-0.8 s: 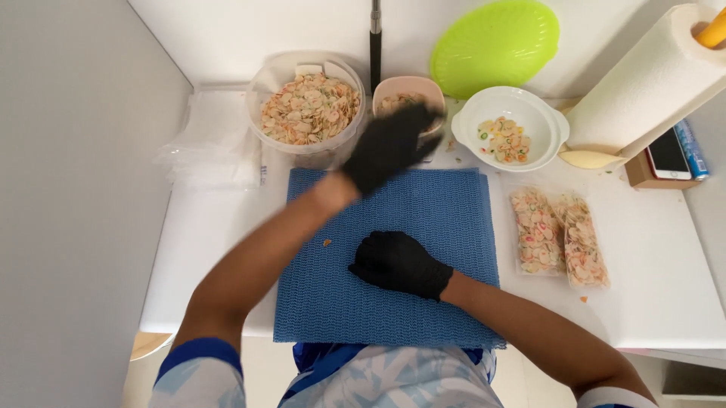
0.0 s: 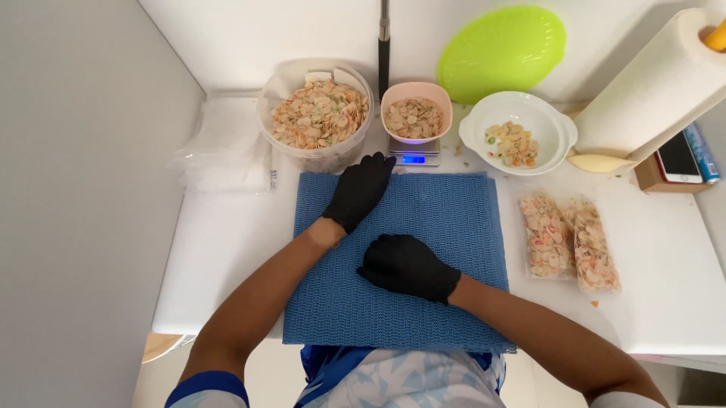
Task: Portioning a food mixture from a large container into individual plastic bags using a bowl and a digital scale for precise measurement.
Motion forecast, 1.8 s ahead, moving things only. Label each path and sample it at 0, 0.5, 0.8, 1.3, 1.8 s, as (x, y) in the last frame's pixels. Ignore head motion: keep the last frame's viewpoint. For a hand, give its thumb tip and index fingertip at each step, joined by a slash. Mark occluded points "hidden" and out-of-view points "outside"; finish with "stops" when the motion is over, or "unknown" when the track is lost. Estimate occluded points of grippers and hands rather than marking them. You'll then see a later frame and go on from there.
small pink bowl of food mixture: (416, 112) (416, 112) (414, 114) (407, 176) (409, 201)
left hand: (390, 170)/(380, 175) (409, 194)/(390, 195) (415, 213)/(411, 197) (218, 175)/(217, 148) (217, 164)/(217, 136)
right hand: (362, 271)/(371, 263) (434, 171)/(438, 153) (428, 147)/(434, 147) (427, 218)/(429, 217) (428, 242)/(432, 236)

